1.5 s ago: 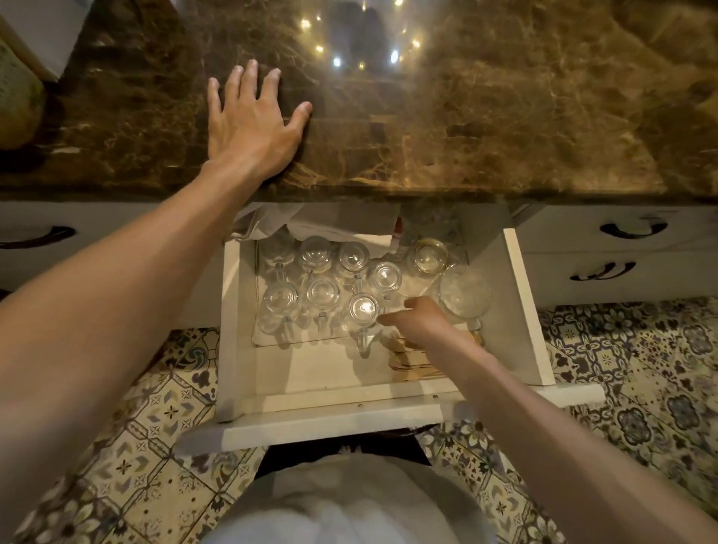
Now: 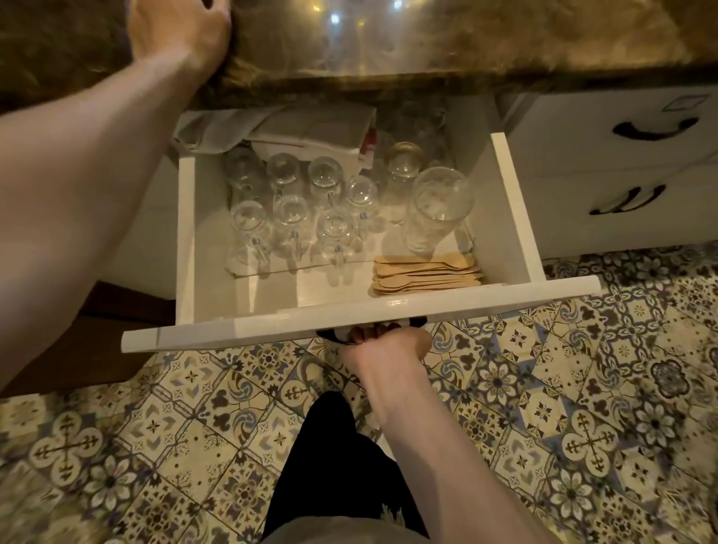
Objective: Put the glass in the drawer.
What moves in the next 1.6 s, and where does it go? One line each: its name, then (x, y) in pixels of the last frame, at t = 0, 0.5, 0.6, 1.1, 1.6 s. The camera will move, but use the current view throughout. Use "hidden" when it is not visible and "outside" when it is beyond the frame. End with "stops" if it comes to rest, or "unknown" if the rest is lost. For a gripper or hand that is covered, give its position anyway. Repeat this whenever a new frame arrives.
white drawer with black handle: hidden hidden hidden (362, 173) (358, 154)

